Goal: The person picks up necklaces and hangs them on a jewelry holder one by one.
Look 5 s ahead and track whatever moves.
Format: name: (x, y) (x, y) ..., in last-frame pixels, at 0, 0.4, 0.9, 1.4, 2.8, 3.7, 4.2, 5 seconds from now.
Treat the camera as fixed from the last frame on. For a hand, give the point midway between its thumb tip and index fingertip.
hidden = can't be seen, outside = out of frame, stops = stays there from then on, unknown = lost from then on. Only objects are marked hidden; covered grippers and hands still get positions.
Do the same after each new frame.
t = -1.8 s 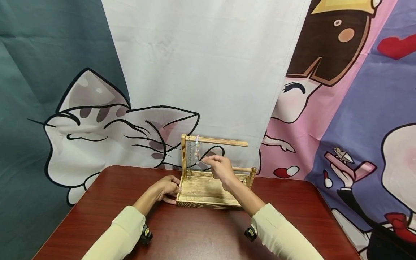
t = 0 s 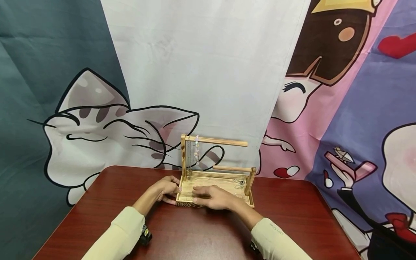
thin silver chain necklace: hidden (194, 195) (193, 195) (198, 195) (205, 194) (200, 195) (199, 194) (203, 193)
right hand: (191, 197) (189, 202) (191, 198) (199, 192) (217, 191) (210, 193) (199, 196) (203, 188)

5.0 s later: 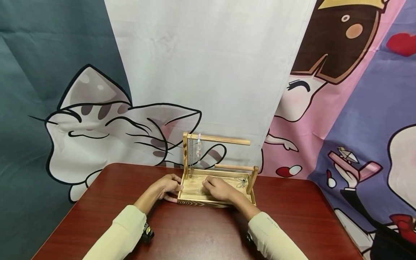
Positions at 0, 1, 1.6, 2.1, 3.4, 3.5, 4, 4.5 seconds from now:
thin silver chain necklace: (204, 191) (206, 191) (208, 192) (212, 192) (218, 182) (218, 181) (222, 179) (227, 173)
right hand: (204, 186) (207, 189) (209, 191) (212, 190) (219, 171) (220, 169) (225, 163) (229, 156)

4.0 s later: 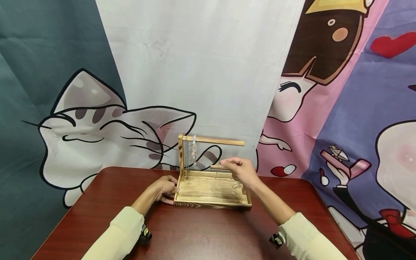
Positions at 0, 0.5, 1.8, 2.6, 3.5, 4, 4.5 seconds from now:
thin silver chain necklace: (218, 179) (223, 174) (237, 148) (247, 137) (246, 139) (241, 145) (237, 147)
right hand: (220, 164) (224, 157) (242, 129) (254, 115) (252, 116) (246, 122) (240, 125)

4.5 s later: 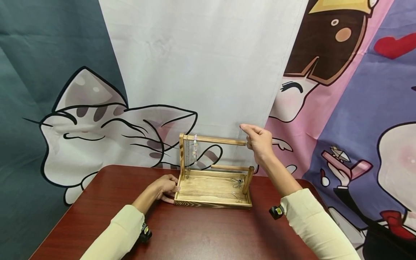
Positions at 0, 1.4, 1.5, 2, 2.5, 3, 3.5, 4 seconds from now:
thin silver chain necklace: (238, 147) (217, 151) (215, 152) (208, 155) (205, 157) stops
right hand: (242, 125) (217, 131) (215, 132) (208, 136) (205, 141) (206, 147) (211, 153) (217, 159)

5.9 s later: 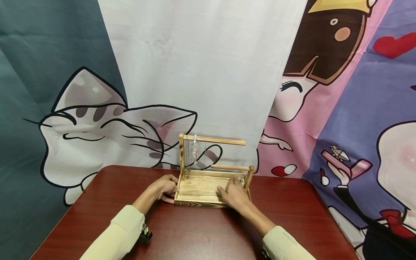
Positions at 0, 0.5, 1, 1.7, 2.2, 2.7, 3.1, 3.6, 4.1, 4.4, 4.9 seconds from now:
right hand: (226, 182) (224, 189) (224, 188) (209, 188) (204, 193) (205, 187) (207, 187) (206, 192) (206, 189) stops

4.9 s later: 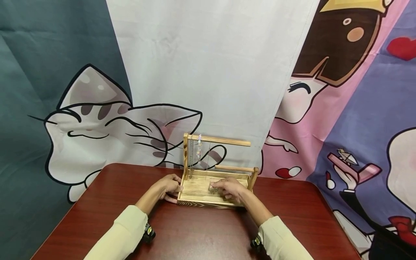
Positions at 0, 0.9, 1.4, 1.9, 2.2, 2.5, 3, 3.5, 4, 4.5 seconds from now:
chain necklace with dark charms: (213, 189) (219, 186) (225, 181) (233, 170) (237, 163) (242, 155) (247, 145) (253, 141) (253, 143) (246, 148)
right hand: (211, 189) (216, 181) (226, 168) (233, 156) (238, 148) (242, 141) (250, 130) (255, 125) (255, 127) (247, 132)

